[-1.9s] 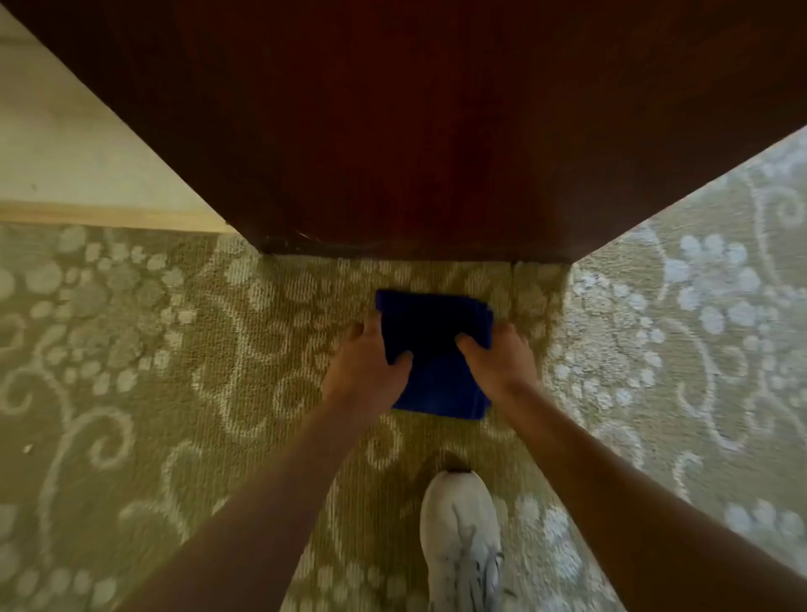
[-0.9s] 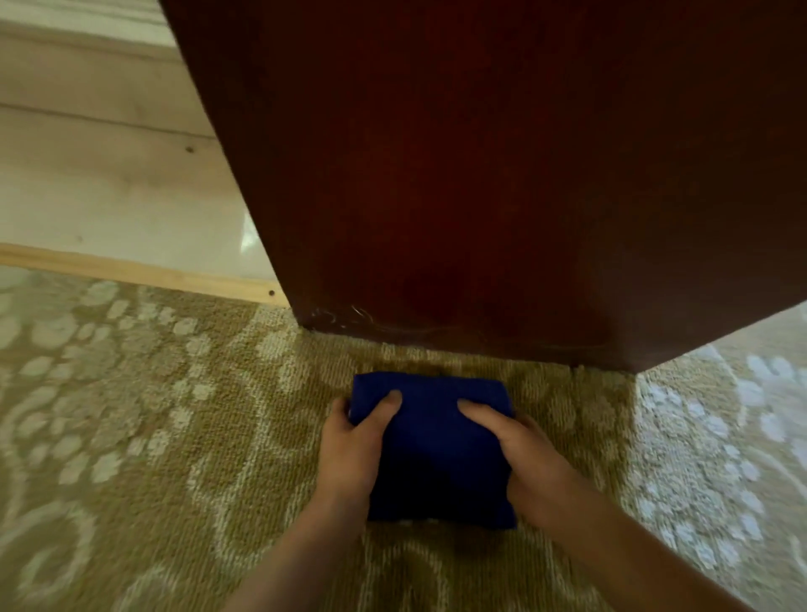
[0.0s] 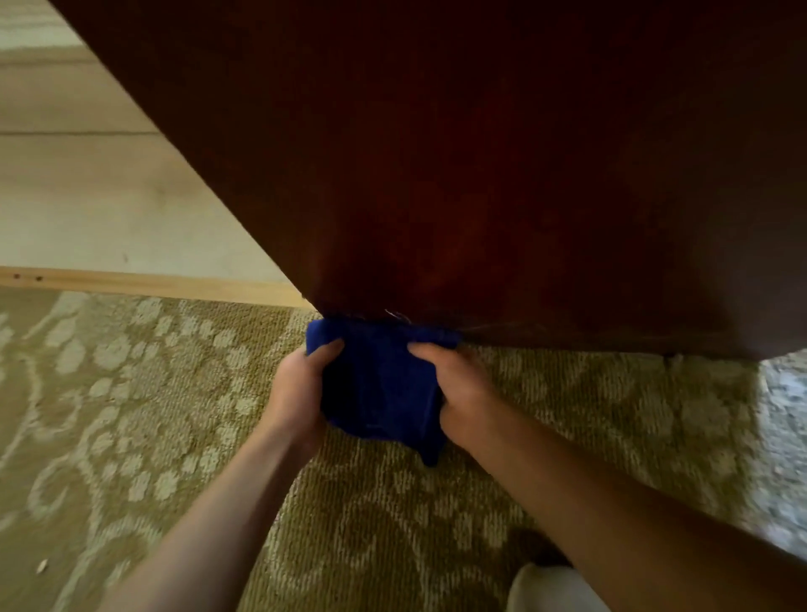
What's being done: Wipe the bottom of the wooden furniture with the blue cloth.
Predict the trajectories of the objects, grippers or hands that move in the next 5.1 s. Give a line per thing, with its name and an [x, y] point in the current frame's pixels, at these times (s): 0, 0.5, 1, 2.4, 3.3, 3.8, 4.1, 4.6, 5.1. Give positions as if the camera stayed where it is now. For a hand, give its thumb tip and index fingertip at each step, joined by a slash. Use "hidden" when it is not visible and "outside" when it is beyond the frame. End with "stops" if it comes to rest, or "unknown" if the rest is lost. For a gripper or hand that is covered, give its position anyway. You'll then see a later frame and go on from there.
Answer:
blue cloth: [381, 382] [383, 360] [383, 355] [480, 379] [509, 390] [499, 391] [495, 401] [549, 389] [589, 389]
left hand: [343, 339]/[353, 333] [341, 312]/[350, 302] [343, 301]/[356, 293] [450, 334]/[443, 340] [466, 340]/[458, 345] [443, 335]/[436, 337] [453, 356]/[445, 373] [522, 344]/[521, 349] [557, 346]/[536, 350]
right hand: [401, 343]/[410, 338] [396, 319]/[410, 326] [411, 326]/[423, 332] [521, 339]/[524, 341] [551, 351]/[552, 357] [524, 340]/[510, 336] [529, 351]/[517, 351] [590, 353]/[576, 346] [632, 347]/[622, 345]

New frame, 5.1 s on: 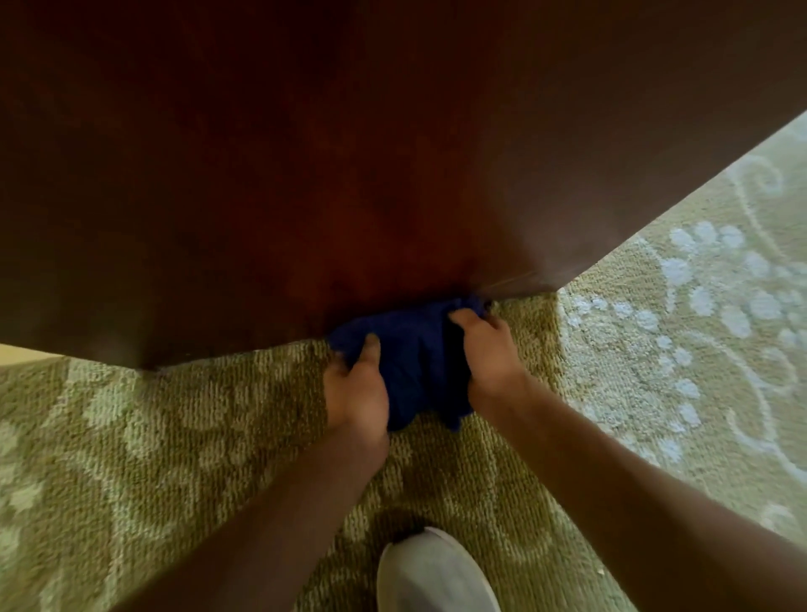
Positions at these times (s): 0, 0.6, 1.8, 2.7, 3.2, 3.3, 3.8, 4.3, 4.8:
blue cloth: [419, 360] [485, 330] [528, 331] [622, 357] [701, 340] [757, 319] [799, 287] outside outside
left hand: [377, 328]/[367, 333] [442, 303]/[428, 308] [501, 304]/[479, 311] [545, 330]/[509, 333] [661, 331]/[695, 351] [707, 315]/[746, 327] [781, 305]/[744, 304] outside/[761, 198] outside/[783, 160]
right hand: [446, 310]/[444, 307] [517, 284]/[514, 267] [563, 290]/[558, 289] [656, 296]/[639, 304] [732, 259]/[734, 267] [795, 251]/[787, 251] outside outside [806, 63]/[775, 76]

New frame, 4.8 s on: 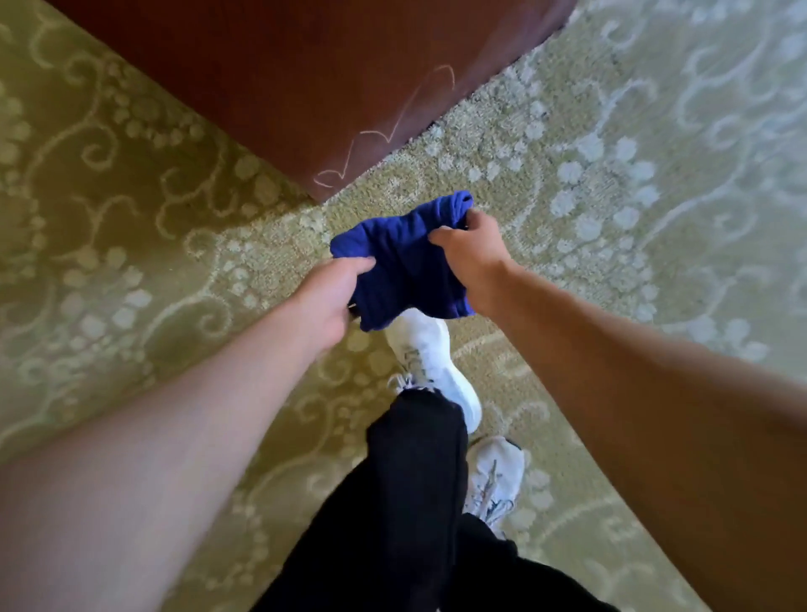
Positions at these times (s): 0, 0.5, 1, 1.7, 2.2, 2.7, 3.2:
blue cloth: [406, 262] [363, 202] [363, 198] [353, 179] [348, 161] [390, 146] [404, 134]
left hand: [375, 262]/[378, 259] [343, 196]/[345, 204] [337, 188]/[347, 191] [312, 178]/[315, 167] [307, 168]/[306, 152] [351, 143]/[350, 135] [372, 127]/[379, 116]
right hand: [432, 233]/[435, 228] [375, 169]/[380, 170] [377, 162]/[382, 170] [366, 133]/[371, 146] [363, 117]/[370, 130] [415, 100]/[415, 108] [433, 83]/[429, 93]

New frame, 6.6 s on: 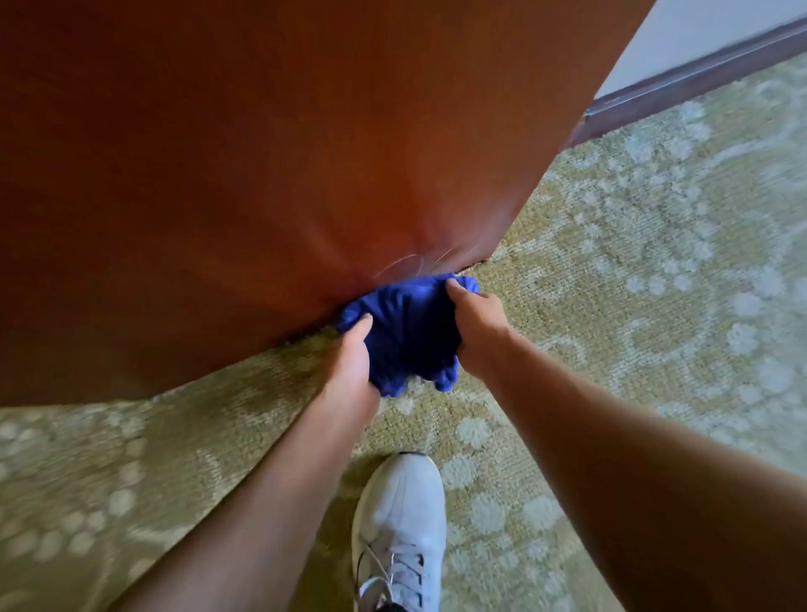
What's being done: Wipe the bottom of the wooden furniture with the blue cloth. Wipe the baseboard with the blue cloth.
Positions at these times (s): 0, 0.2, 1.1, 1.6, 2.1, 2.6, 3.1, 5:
blue cloth: [410, 331] [407, 320] [427, 306] [431, 305] [489, 285] [461, 261] [444, 267] [517, 230]
left hand: [377, 311]/[377, 326] [382, 308]/[382, 322] [392, 287]/[399, 289] [395, 295]/[403, 295] [458, 267]/[469, 271] [430, 248]/[452, 243] [390, 259]/[383, 242] [519, 239]/[545, 231]
right hand: [441, 282]/[435, 293] [465, 270]/[456, 285] [458, 263]/[454, 261] [460, 262]/[454, 251] [512, 246]/[501, 245] [510, 219]/[506, 206] [500, 211]/[499, 222] [488, 196]/[474, 193]

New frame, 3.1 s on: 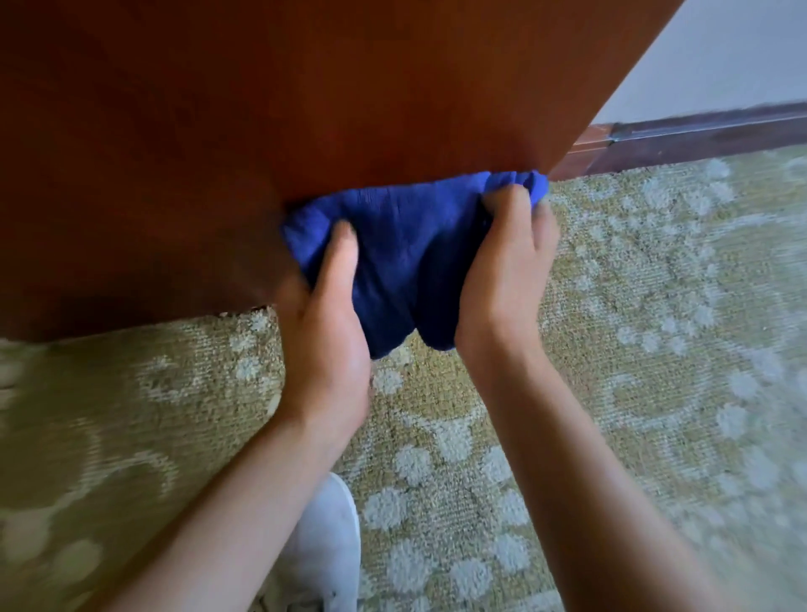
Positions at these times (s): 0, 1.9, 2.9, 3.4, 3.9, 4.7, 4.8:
blue cloth: [411, 255] [512, 245] [512, 239] [518, 215] [559, 233] [543, 183] [552, 189]
left hand: [344, 226]/[346, 209] [512, 254]/[542, 252] [512, 267]/[507, 262] [513, 251]/[519, 244] [545, 248]/[540, 249] [510, 154]/[495, 172] [519, 152]/[514, 164]
right hand: [493, 203]/[489, 213] [488, 200]/[474, 195] [505, 184]/[505, 190] [512, 157]/[537, 166] [584, 183]/[564, 187] [572, 155]/[549, 161] [581, 167]/[556, 172]

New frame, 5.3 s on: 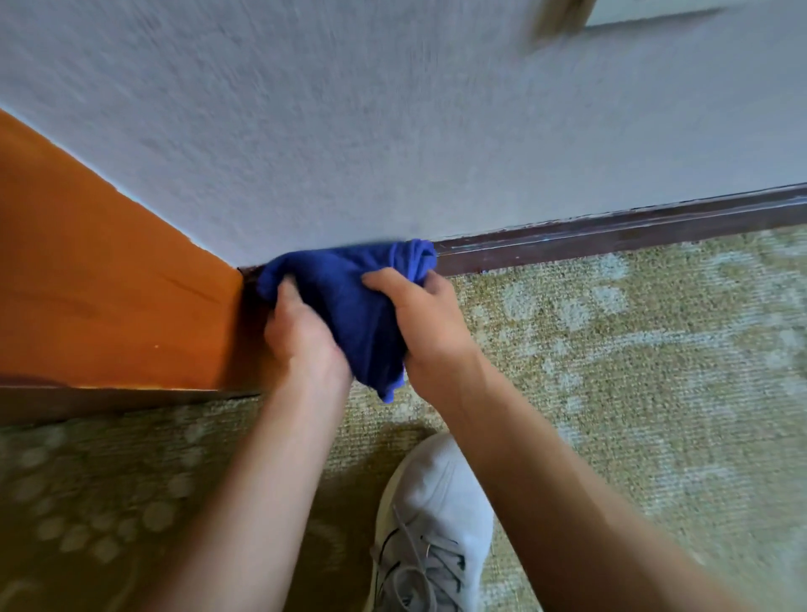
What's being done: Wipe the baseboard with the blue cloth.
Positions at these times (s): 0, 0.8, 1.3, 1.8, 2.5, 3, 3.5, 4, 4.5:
blue cloth: [353, 307] [455, 288] [490, 296] [425, 310] [420, 311] [480, 299] [499, 301] [482, 309] [510, 330]
left hand: [295, 275]/[311, 285] [399, 264]/[400, 276] [446, 271]/[448, 284] [370, 291]/[378, 300] [374, 287]/[375, 285] [432, 273]/[437, 282] [457, 287]/[461, 285] [430, 303]/[438, 305] [457, 305]/[467, 312]
right hand: [367, 281]/[369, 281] [485, 257]/[485, 248] [529, 266]/[525, 259] [457, 274]/[463, 271] [457, 273]/[460, 280] [513, 260]/[511, 259] [538, 257]/[535, 258] [519, 252]/[524, 259] [548, 283]/[548, 286]

